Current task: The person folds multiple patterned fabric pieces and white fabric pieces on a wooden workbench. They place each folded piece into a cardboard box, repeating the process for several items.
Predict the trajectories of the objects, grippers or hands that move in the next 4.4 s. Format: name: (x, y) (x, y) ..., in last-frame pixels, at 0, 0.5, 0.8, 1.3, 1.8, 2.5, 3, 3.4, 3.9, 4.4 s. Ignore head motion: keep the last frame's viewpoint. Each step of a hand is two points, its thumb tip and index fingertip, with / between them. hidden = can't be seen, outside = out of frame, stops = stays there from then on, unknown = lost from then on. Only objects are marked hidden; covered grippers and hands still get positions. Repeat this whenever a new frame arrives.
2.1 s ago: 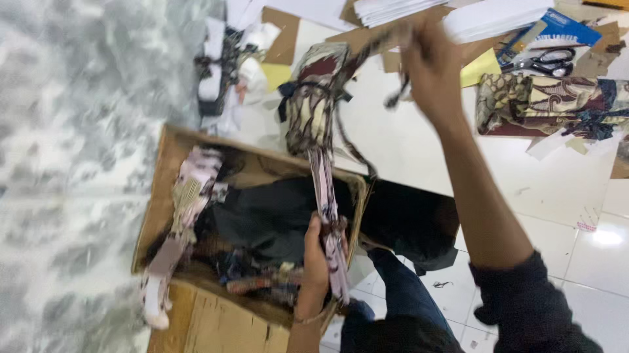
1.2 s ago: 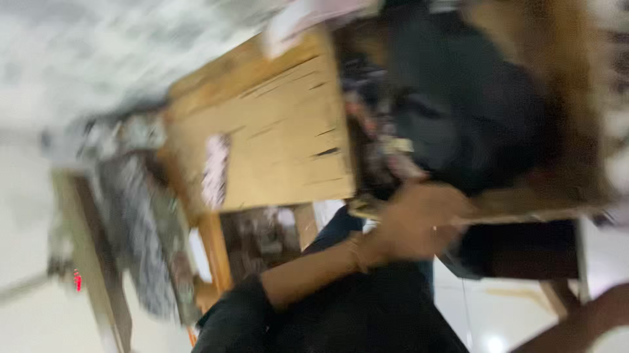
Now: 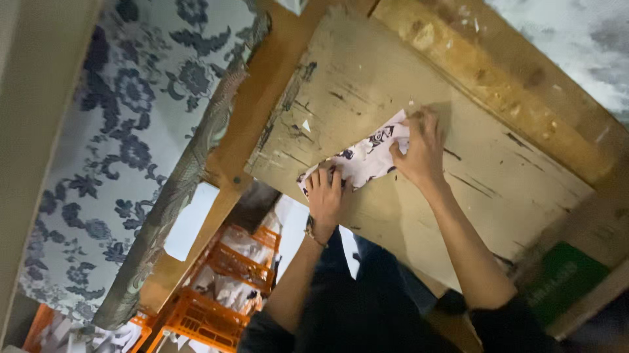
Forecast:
pink floral fabric stack: (360, 159) (370, 154) (367, 152) (383, 159) (568, 92) (612, 141) stops
pink floral fabric stack: hidden (377, 192) (368, 195) (299, 155) (377, 124) (473, 14) (477, 33) (481, 49) (486, 69) (486, 69)
stack of white fabric strips: (191, 222) (191, 222) (191, 222) (191, 222) (191, 222) (191, 222) (191, 222) (230, 247) (235, 245) (260, 276)
left hand: (350, 183)/(339, 169) (364, 209)/(367, 170) (353, 209)/(357, 195) (310, 169)/(311, 154) (382, 131)/(383, 134) outside (321, 166)/(301, 159) (247, 253)/(216, 249) (245, 254)/(221, 248) (267, 286)/(262, 278)
right hand: (395, 147)/(406, 121) (393, 197)/(388, 187) (400, 148)/(403, 121) (428, 146)/(425, 138) (626, 116)/outside (520, 50)/(532, 21) (495, 132)/(509, 102) (413, 203)/(412, 175) (349, 255)/(341, 230) (258, 301)/(278, 256)

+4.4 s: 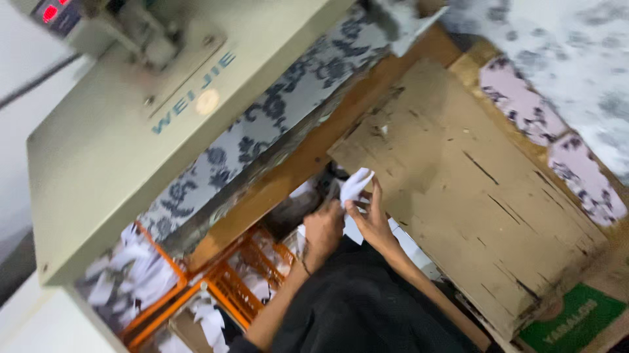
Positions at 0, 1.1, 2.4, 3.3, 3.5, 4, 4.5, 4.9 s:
stack of white fabric strips: (352, 189) (549, 227) (543, 243) (548, 240) (554, 242) (570, 261) outside outside
left hand: (339, 212)/(337, 204) (513, 261)/(518, 202) (509, 247)/(508, 238) (506, 238)/(510, 238) (512, 252)/(512, 245) (510, 256)/(515, 254) (566, 265)/(554, 263) (587, 288)/(552, 285)
right hand: (349, 205)/(372, 178) (523, 227)/(544, 194) (516, 239)/(537, 202) (536, 244)/(539, 200) (533, 242)/(539, 202) (548, 260)/(573, 227) (592, 279)/(607, 266) (590, 314)/(578, 305)

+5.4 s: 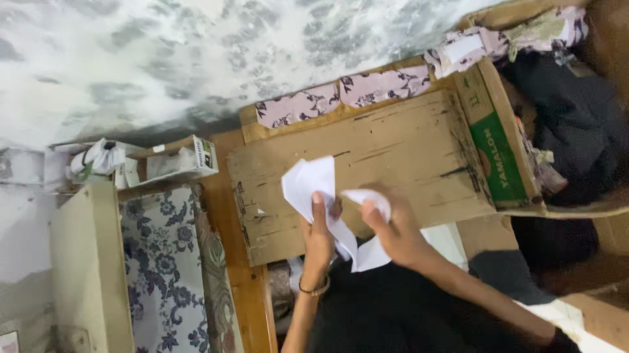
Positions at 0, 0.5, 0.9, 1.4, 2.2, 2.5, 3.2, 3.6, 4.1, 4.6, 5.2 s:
stack of white fabric strips: (316, 196) (251, 219) (322, 196) (312, 199) (264, 274) (214, 306) (223, 319) (229, 306) (244, 291) (266, 289) (265, 295)
stack of white fabric strips: (374, 230) (425, 206) hidden hidden (276, 222) (232, 242) (226, 232) stops
left hand: (302, 202)/(315, 206) (240, 220)/(263, 214) (318, 203)/(333, 196) (313, 206)/(321, 192) (273, 285)/(251, 282) (232, 301)/(204, 301) (228, 316)/(219, 319) (223, 307)/(253, 296) (226, 289)/(255, 260) (255, 277)/(282, 271) (249, 287)/(280, 265)
right hand: (384, 214)/(377, 212) (423, 184)/(424, 166) (335, 183)/(331, 167) (326, 181)/(330, 178) (261, 227)/(257, 226) (213, 233)/(211, 238) (221, 255)/(219, 249) (209, 313)/(207, 274) (230, 298)/(238, 274) (256, 279)/(257, 259) (255, 293)/(261, 271)

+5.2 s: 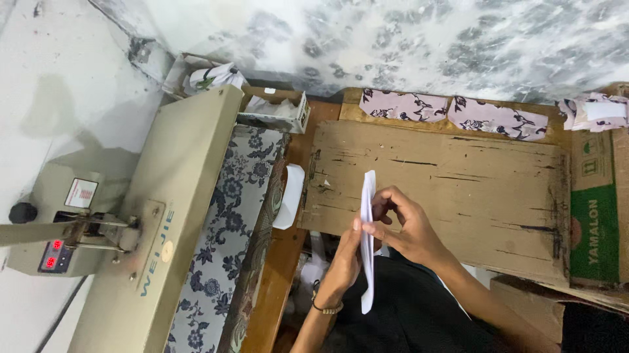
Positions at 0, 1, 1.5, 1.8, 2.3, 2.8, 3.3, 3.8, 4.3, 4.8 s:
pink floral fabric piece: hidden hidden hidden hidden hidden hidden hidden hidden (369, 85) (382, 79)
stack of white fabric strips: (368, 235) (344, 220) (301, 220) (262, 231) (346, 211) (288, 200) (277, 163) (283, 153) (290, 162) (290, 162)
white fabric strip: hidden (369, 231) (383, 264) (464, 204) (361, 191) hidden hidden hidden hidden hidden
left hand: (355, 222)/(381, 219) (340, 211)/(349, 224) (275, 217)/(292, 213) (258, 222)/(278, 217) (366, 225)/(335, 197) (301, 206)/(283, 186) (294, 158)/(270, 155) (297, 152)/(276, 140) (335, 115)/(311, 98) (344, 109)/(326, 95)
right hand: (366, 227)/(373, 211) (368, 227)/(384, 239) (393, 233)/(401, 244) (466, 188)/(467, 207) (358, 213)/(349, 210) (298, 182)/(303, 178) (388, 154)/(389, 147) (384, 95)/(382, 83) (369, 90)/(368, 87) (378, 78)/(378, 77)

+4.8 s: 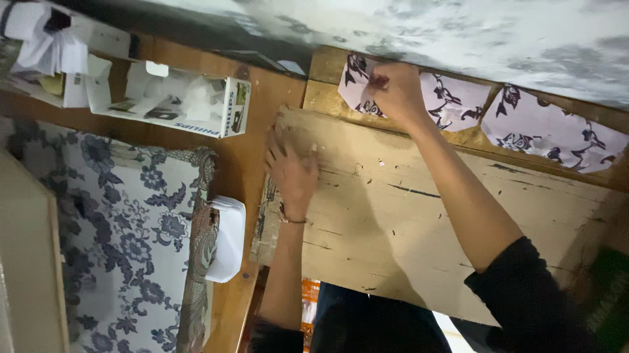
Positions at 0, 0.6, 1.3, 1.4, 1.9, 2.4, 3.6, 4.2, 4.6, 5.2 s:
pink floral fabric piece: (378, 86) (430, 114) (372, 145) (372, 141) (383, 146) stops
stack of white fabric strips: (227, 239) (227, 239) (227, 239) (227, 239) (227, 239) (227, 239) (254, 237) (257, 246) (275, 292) (382, 294)
left hand: (314, 149)/(281, 128) (454, 141)/(458, 110) (335, 131)/(324, 124) (329, 128)/(321, 120) (327, 129)/(324, 128) (323, 129)/(318, 128) (278, 222)/(257, 223) (277, 228)/(248, 216) (312, 268)/(301, 247) (351, 327)/(360, 303)
right hand: (372, 86)/(371, 85) (459, 152)/(478, 107) (434, 161)/(438, 165) (432, 157)/(437, 161) (438, 157)/(453, 169) (437, 154)/(446, 164) (416, 177)/(422, 153) (380, 215)/(395, 182) (325, 271)/(296, 264) (428, 278)/(424, 273)

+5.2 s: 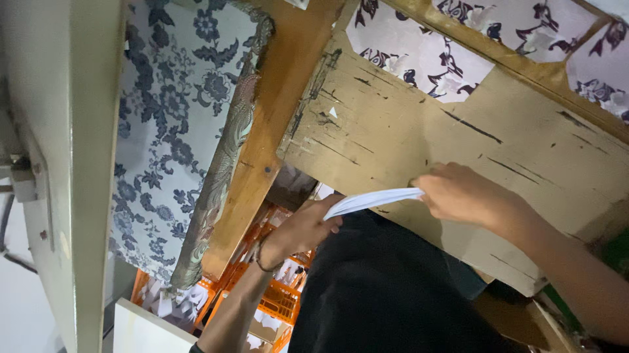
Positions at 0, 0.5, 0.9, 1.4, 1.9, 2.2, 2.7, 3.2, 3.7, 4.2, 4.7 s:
stack of white fabric strips: (374, 200) (375, 201) (366, 222) (380, 263) (371, 212) (355, 197) (310, 187) (267, 163) (273, 129) (281, 117) (293, 117)
left hand: (336, 218)/(350, 202) (344, 183)/(344, 173) (333, 176)/(346, 136) (340, 176)/(333, 183) (314, 130)/(328, 147) (298, 126)/(312, 147) (259, 135)/(271, 146) (298, 169)/(287, 156) (291, 129)/(259, 122) (295, 126)/(259, 112) (286, 143)/(278, 134)
right hand: (422, 198)/(419, 194) (405, 233)/(394, 234) (393, 240)/(386, 232) (387, 245)/(409, 231) (388, 229)/(408, 222) (372, 212)/(391, 205) (344, 208)/(357, 189) (320, 230)/(328, 183) (387, 190)/(400, 167) (405, 195)/(417, 174) (406, 192)/(416, 175)

